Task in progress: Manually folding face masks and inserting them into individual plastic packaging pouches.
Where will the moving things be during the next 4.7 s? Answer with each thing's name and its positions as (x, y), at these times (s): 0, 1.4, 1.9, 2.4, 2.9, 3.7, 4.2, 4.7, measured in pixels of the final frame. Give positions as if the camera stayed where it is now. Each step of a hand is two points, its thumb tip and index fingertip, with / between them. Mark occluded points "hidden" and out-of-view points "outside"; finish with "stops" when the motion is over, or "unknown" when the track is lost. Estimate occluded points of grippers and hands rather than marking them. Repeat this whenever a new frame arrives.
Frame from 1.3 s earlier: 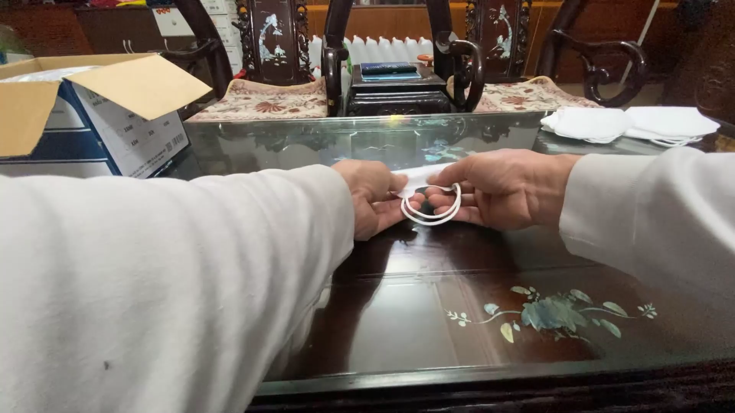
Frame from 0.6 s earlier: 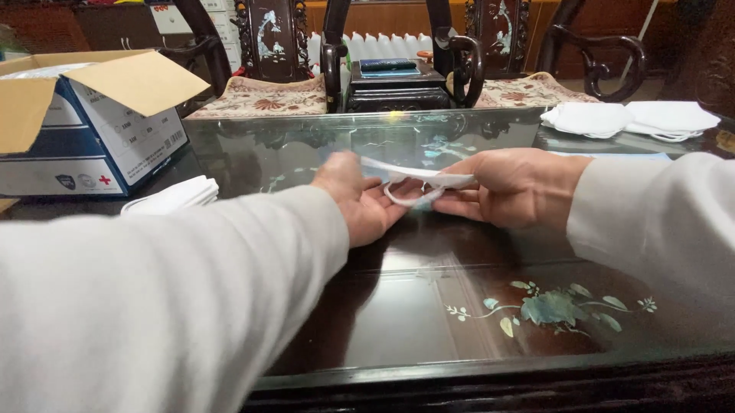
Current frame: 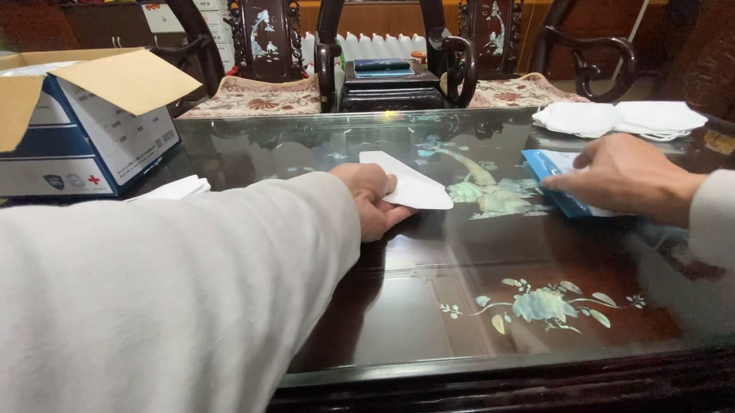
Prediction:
blue and white plastic mask pouch: (580, 184) (465, 215) (473, 213) (471, 210) (586, 190) stops
left hand: (390, 186)/(392, 177) (423, 232)/(450, 194) (448, 214)/(429, 211) (397, 181)/(356, 178) (148, 221)/(99, 234) (151, 224)/(110, 216) (146, 224)/(110, 231) (151, 224)/(110, 223)
right hand: (541, 179)/(575, 181) (455, 173)/(462, 162) (458, 176)/(449, 161) (478, 195)/(469, 176) (598, 187)/(593, 173) stops

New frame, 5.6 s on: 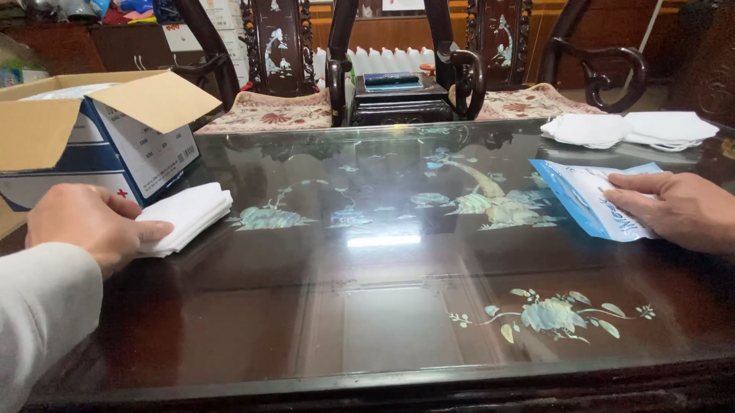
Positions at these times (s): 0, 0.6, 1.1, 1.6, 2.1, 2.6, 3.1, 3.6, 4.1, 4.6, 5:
blue and white plastic mask pouch: (597, 198) (602, 198) (613, 182) (613, 182) (613, 182) (613, 182) (603, 195) (579, 179) (510, 191) (508, 204) (508, 198)
white face mask: (184, 211) (185, 212) (239, 129) (420, 148) (419, 156) (420, 197) (423, 195) (436, 184) (467, 189) (447, 194) (455, 202)
left hand: (171, 231)/(139, 219) (171, 237)/(147, 222) (219, 130)/(213, 126) (413, 163)/(413, 171) (405, 191)/(411, 195) (408, 173)/(408, 191) (418, 195)/(412, 196) (421, 182)/(416, 177) (459, 189)/(454, 187) (442, 189)/(443, 192) (438, 167)/(448, 189)
right hand: (608, 195)/(608, 186) (609, 196)/(609, 187) (591, 134)/(604, 116) (430, 175)/(427, 181) (438, 176)/(433, 186) (440, 187)/(451, 187) (582, 181)/(615, 194) (574, 181)/(582, 198) (493, 172)/(492, 191) (471, 181)/(466, 206) (476, 186)/(472, 207)

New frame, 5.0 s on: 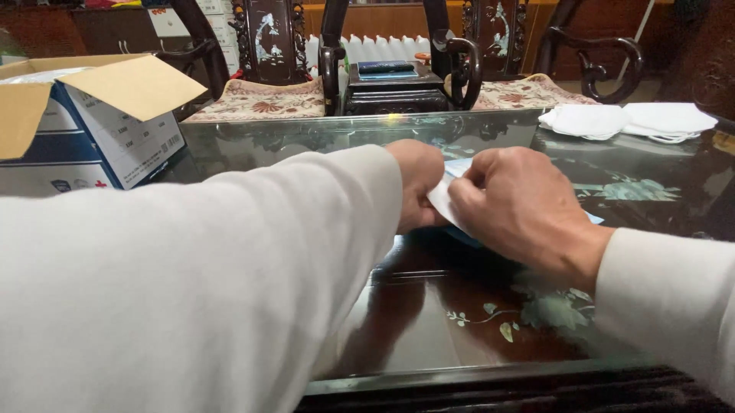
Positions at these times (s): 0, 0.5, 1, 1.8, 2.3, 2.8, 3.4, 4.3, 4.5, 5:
blue and white plastic mask pouch: (500, 197) (478, 212) (478, 217) (611, 186) (628, 187) (620, 199) hidden hidden hidden (615, 177)
white face mask: hidden hidden hidden (152, 223) (144, 223) (354, 93) (413, 164) (425, 184) stops
left hand: (428, 160)/(438, 184) (467, 182)/(461, 195) (440, 223)/(431, 213) (156, 203)/(129, 228) (133, 237)/(116, 208) (314, 88)/(319, 87) (406, 175)/(401, 186) (397, 148)/(405, 171) (407, 177)/(405, 178) (405, 186)/(406, 181)
right hand: (466, 182)/(462, 204) (469, 165)/(474, 194) (452, 184)/(443, 174) (614, 182)/(619, 200) (622, 182)/(624, 176) (438, 63)/(418, 99) (433, 175)/(431, 182) (433, 175)/(440, 174) (502, 151)/(515, 140) (616, 182)/(619, 196)

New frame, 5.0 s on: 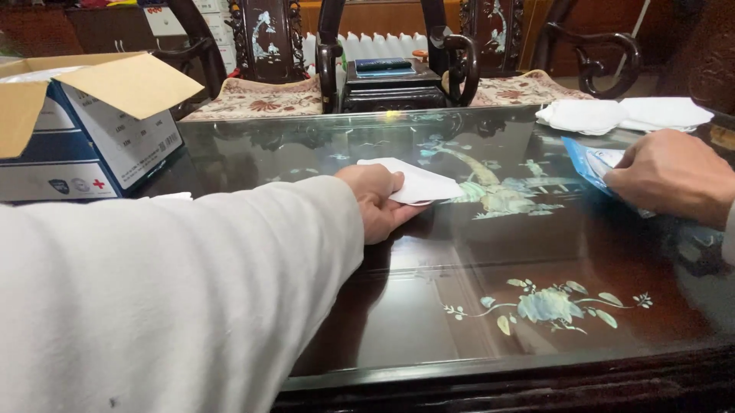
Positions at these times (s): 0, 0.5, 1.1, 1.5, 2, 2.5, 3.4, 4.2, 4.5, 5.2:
blue and white plastic mask pouch: (609, 172) (494, 171) (454, 202) (463, 204) (465, 202) (615, 178) (634, 181) hidden hidden hidden
white face mask: (416, 182) (458, 179) (405, 193) hidden hidden hidden hidden hidden hidden hidden
white face mask: hidden hidden hidden hidden hidden hidden (136, 220) (400, 146) (398, 152) (412, 162)
left hand: (399, 183)/(401, 178) (439, 179)/(439, 180) (399, 170)/(408, 177) (452, 182)/(438, 179) (402, 195)/(394, 187) (319, 179)/(335, 183) (118, 247)/(79, 226) (388, 142)/(377, 159) (395, 170)/(388, 181) (392, 174)/(391, 176)
right hand: (609, 177)/(612, 190) (490, 154)/(492, 172) (435, 147)/(443, 158) (445, 161)/(434, 157) (441, 181)/(446, 189) (611, 168)/(638, 194) (631, 169)/(662, 191) (415, 161)/(413, 167) (418, 168)/(416, 173) (423, 168)/(416, 173)

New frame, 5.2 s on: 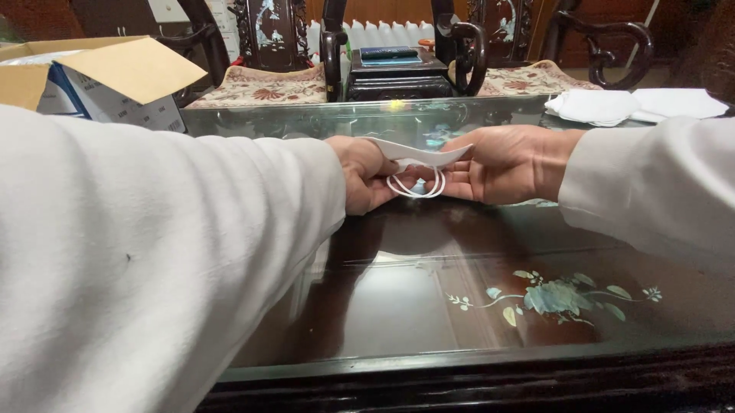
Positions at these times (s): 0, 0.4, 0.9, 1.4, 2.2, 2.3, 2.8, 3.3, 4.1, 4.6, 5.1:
blue and white plastic mask pouch: hidden hidden (630, 167) (494, 158) (443, 185) (448, 184) (457, 184) (459, 187) (618, 168) stops
white face mask: (419, 153) (412, 169) (412, 169) (442, 155) (405, 165) hidden hidden hidden hidden hidden hidden
white face mask: hidden hidden hidden hidden hidden hidden hidden hidden hidden (135, 205) (376, 102)
left hand: (398, 165)/(397, 167) (396, 152)/(392, 166) (400, 162)/(395, 161) (426, 144)/(414, 154) (409, 139)/(418, 167) (425, 132)/(416, 166) (448, 177)/(424, 163) (417, 198)/(406, 186) (283, 155)/(278, 150) (124, 231)/(92, 215) (348, 121)/(342, 126)
right hand: (430, 159)/(423, 164) (453, 154)/(461, 147) (628, 172)/(638, 183) (486, 140)/(486, 147) (424, 140)/(428, 153) (443, 129)/(447, 145) (452, 146)/(459, 143) (441, 168)/(431, 152) (624, 162)/(644, 185) (624, 163)/(648, 184) (604, 142)/(631, 124)

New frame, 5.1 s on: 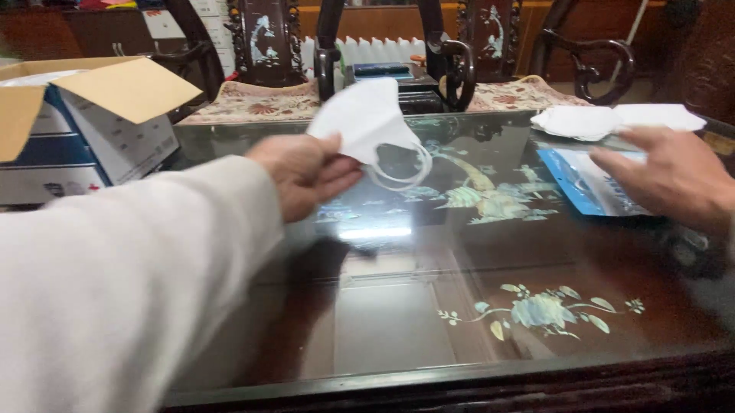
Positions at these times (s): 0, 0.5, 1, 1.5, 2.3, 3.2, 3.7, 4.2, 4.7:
blue and white plastic mask pouch: (603, 181) hidden hidden hidden hidden (542, 170) (453, 180) (441, 202) (449, 206)
white face mask: (365, 119) (400, 158) (414, 169) (406, 146) (410, 192) (413, 178) (427, 185) hidden hidden
left hand: (337, 138)/(333, 143) (377, 169)/(377, 182) (393, 178)/(394, 189) (398, 183)/(401, 191) (391, 172)/(386, 185) (396, 171)/(396, 168) (413, 165)/(404, 171) (433, 163)/(417, 174) (435, 186)/(420, 184)
right hand: (585, 156)/(610, 139) (405, 173)/(405, 180) (422, 178)/(418, 181) (420, 178)/(415, 179) (439, 166)/(454, 161) (557, 158)/(560, 175) (446, 176)/(445, 188) (439, 164)/(449, 197) (435, 166)/(447, 155)

